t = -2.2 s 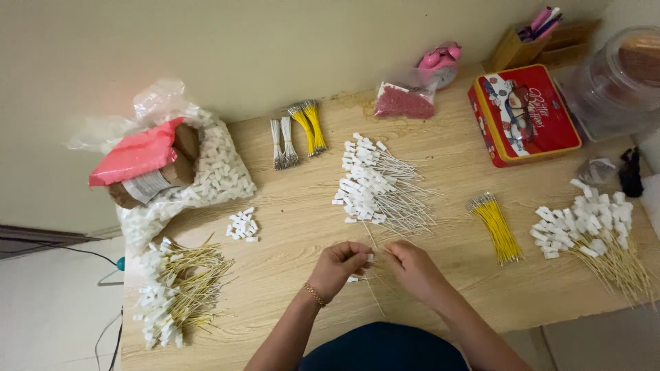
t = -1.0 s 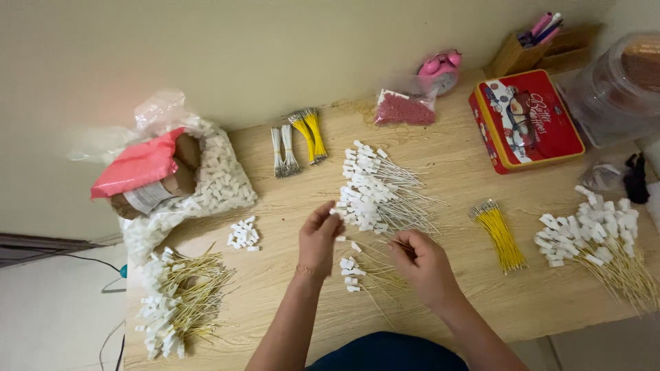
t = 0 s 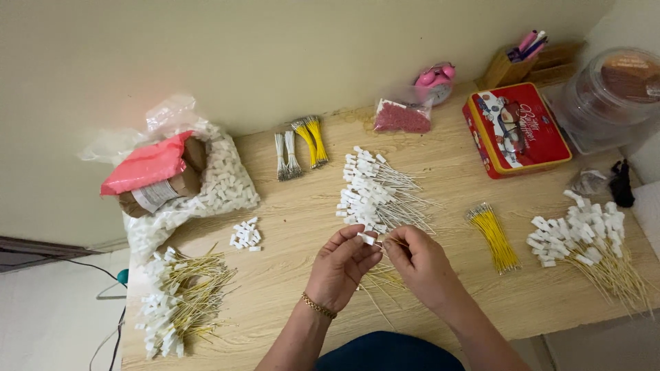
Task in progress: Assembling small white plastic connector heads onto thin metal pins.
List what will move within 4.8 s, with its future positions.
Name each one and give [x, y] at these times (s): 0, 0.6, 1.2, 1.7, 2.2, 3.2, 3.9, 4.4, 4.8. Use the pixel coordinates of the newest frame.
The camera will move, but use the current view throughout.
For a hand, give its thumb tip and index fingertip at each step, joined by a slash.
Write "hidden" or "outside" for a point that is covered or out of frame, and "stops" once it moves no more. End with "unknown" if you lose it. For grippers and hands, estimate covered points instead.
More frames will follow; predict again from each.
white connector with wire: [367, 239] [368, 239] [358, 265] [348, 267] hidden hidden hidden hidden hidden
white connector with wire: [340, 236] [340, 236] [340, 236] [336, 238] [357, 250] [370, 251] [370, 249] [366, 261] [349, 267]
few yellow wires with metal pins: [398, 244] [395, 243] [381, 267] [391, 257] [386, 253] [388, 250] [387, 251] [378, 263] hidden
left hand: [358, 238]/[361, 228] [358, 241]/[361, 228] [355, 266]/[356, 259] [340, 245]/[340, 238] [359, 255]/[358, 247] [361, 252]/[368, 246] [361, 249]/[365, 241] [360, 261]/[363, 254] [335, 227]/[333, 216]
right hand: [387, 248]/[388, 244] [386, 248]/[387, 245] [373, 269]/[372, 272] [390, 259]/[387, 258] [381, 257]/[381, 252] [389, 251]/[388, 249] [388, 258]/[385, 255] [376, 265]/[377, 269] [437, 239]/[435, 237]

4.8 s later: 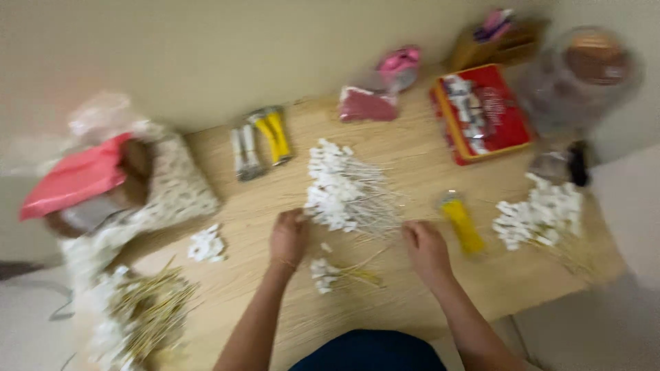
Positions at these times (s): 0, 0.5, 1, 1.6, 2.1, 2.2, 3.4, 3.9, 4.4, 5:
white connector with wire: hidden [307, 211] [297, 220] [299, 231] [347, 239] [347, 242] [344, 244] [345, 245] [342, 246] [349, 252]
small bunch of yellow wires with metal pins: hidden hidden [471, 198] [481, 193] [396, 232] [384, 237] [383, 240] [381, 245] [376, 252] [369, 249]
left hand: [304, 225]/[301, 213] [311, 221]/[311, 209] [299, 226]/[296, 213] [298, 239]/[301, 226] [351, 245]/[354, 233] [350, 246]/[353, 240] [335, 241]/[340, 234] [334, 241]/[340, 236] [333, 241]/[337, 236] [342, 248]/[344, 244]
right hand: [407, 230]/[405, 227] [457, 208]/[466, 209] [473, 203]/[475, 202] [473, 198]/[472, 200] [380, 245]/[378, 243] [371, 250]/[370, 247] [368, 252]/[366, 245] [367, 253]/[369, 241] [360, 258]/[357, 249] [364, 258]/[362, 246]

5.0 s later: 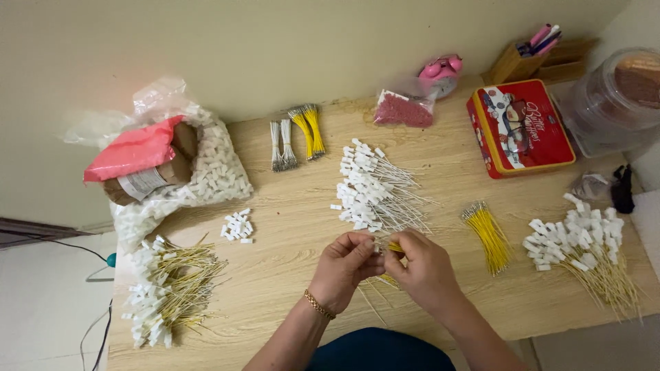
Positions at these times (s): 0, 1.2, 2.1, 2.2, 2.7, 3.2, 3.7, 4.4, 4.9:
white connector with wire: hidden hidden [378, 239] [375, 238] [380, 243] [380, 249] [366, 257] hidden hidden
small bunch of yellow wires with metal pins: [396, 247] [431, 236] [404, 242] [408, 242] [410, 243] [404, 246] [392, 247] [425, 237] [422, 239]
left hand: [369, 244]/[371, 240] [366, 225]/[367, 219] [377, 242]/[381, 243] [376, 243]/[381, 234] [370, 240]/[377, 237] [370, 244]/[376, 243] [367, 256]/[368, 255] [355, 230]/[357, 220] [359, 230]/[362, 220]
right hand: [390, 256]/[389, 244] [413, 242]/[415, 243] [391, 249]/[389, 251] [393, 250]/[389, 248] [397, 252]/[399, 246] [394, 256]/[395, 250] [390, 255]/[388, 260] [414, 242]/[415, 244] [409, 245]/[411, 245]

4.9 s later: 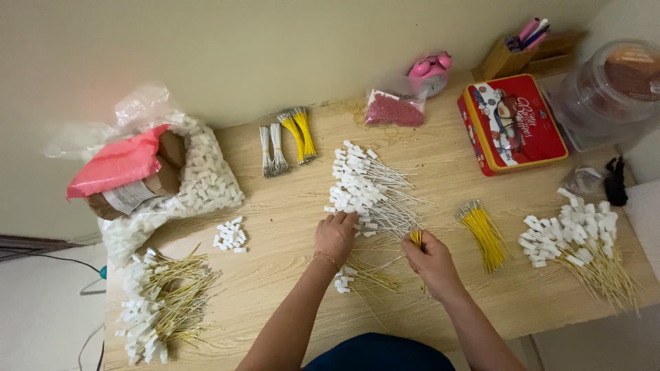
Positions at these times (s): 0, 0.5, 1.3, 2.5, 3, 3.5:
white connector with wire: hidden [370, 228] [375, 251] hidden hidden hidden
small bunch of yellow wires with metal pins: [417, 238] [403, 240] [402, 245] [418, 237] [415, 242] [420, 241]
left hand: [354, 230]/[356, 220] [364, 233]/[372, 228] [368, 246]/[371, 246] [375, 237]/[372, 224] [375, 229]/[374, 226] [373, 232]/[372, 226]
right hand: [403, 244]/[405, 244] [390, 244]/[390, 240] [396, 257]/[396, 259] [403, 243]/[409, 243] [401, 251]/[403, 251] [403, 245]/[403, 250]

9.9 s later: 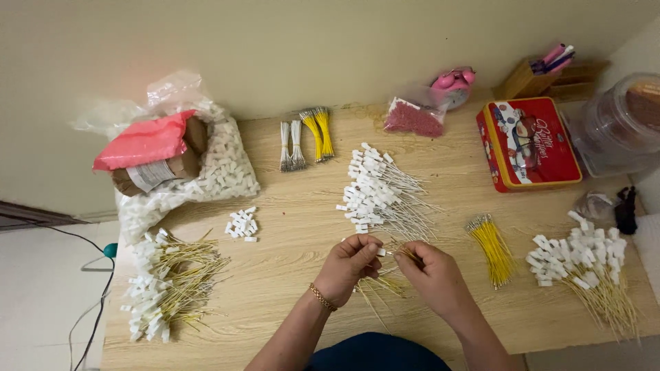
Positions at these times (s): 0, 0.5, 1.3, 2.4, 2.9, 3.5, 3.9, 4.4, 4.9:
white connector with wire: hidden hidden [363, 235] [376, 252] [379, 256] [374, 268] [375, 268] [371, 270] [362, 266]
small bunch of yellow wires with metal pins: [408, 254] [402, 256] [437, 245] [414, 260] [407, 256] [396, 264] [397, 266] [397, 265] [415, 253]
left hand: [374, 247]/[379, 247] [378, 256]/[382, 255] [366, 243]/[361, 235] [376, 259]/[378, 245] [381, 265]/[382, 251] [377, 274]/[376, 262] [377, 275]/[376, 263] [372, 275]/[369, 266] [367, 270]/[371, 261]
right hand: [398, 260]/[397, 257] [396, 266]/[395, 267] [434, 241]/[430, 247] [402, 267]/[403, 259] [398, 265]/[399, 262] [386, 271]/[397, 280] [389, 274]/[391, 275] [385, 273]/[391, 279] [413, 252]/[408, 261]

